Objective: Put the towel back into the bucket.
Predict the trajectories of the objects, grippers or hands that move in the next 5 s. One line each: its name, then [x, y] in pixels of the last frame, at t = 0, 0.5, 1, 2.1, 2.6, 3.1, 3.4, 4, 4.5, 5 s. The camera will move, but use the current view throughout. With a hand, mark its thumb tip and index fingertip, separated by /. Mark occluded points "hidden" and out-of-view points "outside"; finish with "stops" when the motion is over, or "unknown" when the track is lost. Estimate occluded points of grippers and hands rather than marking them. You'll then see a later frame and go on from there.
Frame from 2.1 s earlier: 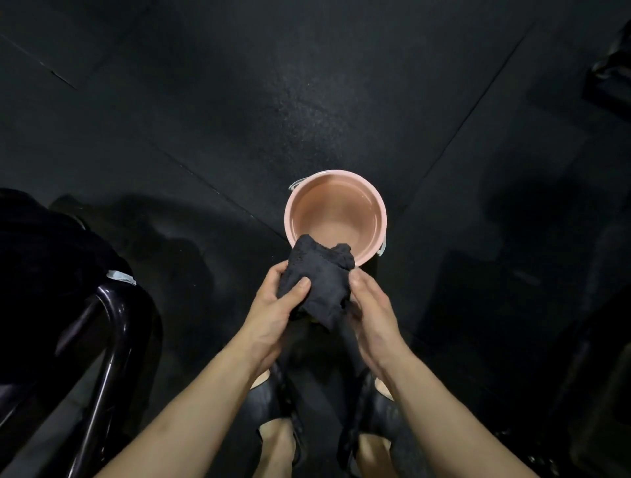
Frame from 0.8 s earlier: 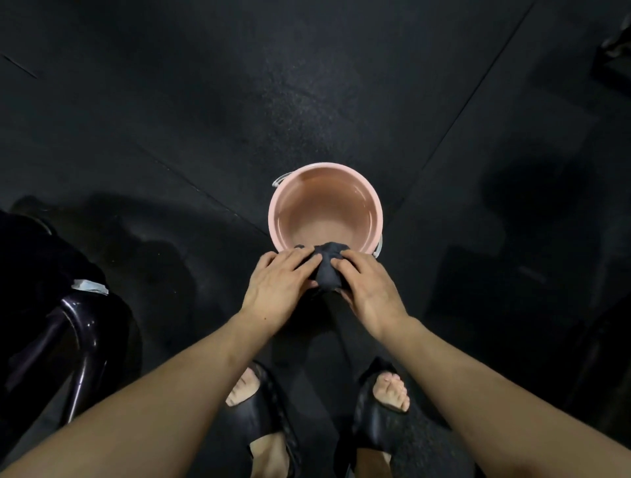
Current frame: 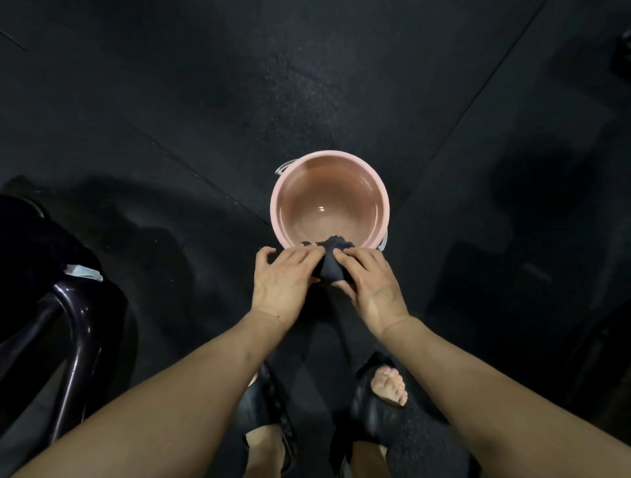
pink bucket with grey handle: [330, 205] [330, 205] [328, 207] [528, 309] hidden hidden hidden hidden hidden hidden
left hand: [312, 271]/[319, 246] [324, 270]/[325, 241] [324, 282]/[318, 241] unknown
right hand: [337, 281]/[340, 250] [388, 207]/[387, 211] [367, 182]/[365, 162] unknown

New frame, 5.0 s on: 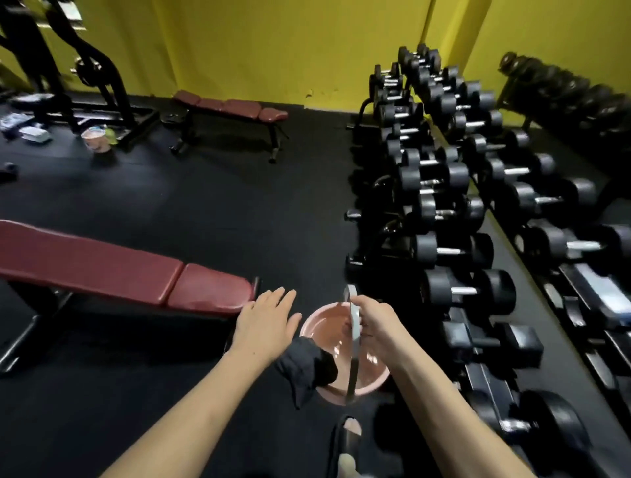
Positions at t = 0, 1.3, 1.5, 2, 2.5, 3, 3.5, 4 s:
dark grey towel: [306, 367] [309, 107] [309, 93] [312, 66] [317, 57] [315, 47] [317, 46] [314, 63]
pink bucket with grey handle: [345, 351] [323, 106] [321, 91] [322, 65] [325, 56] [322, 47] [322, 46] [318, 63]
left hand: [296, 315]/[289, 292] [300, 92]/[297, 89] [301, 82]/[298, 80] [309, 58]/[308, 57] [312, 50]/[310, 49] [311, 44]/[310, 43] [313, 46]/[311, 46] [312, 65]/[310, 66]
right hand: [347, 300]/[345, 316] [322, 86]/[325, 96] [321, 75]/[323, 84] [324, 52]/[326, 61] [325, 45]/[327, 53] [324, 37]/[325, 45] [322, 41]/[322, 45] [320, 61]/[319, 63]

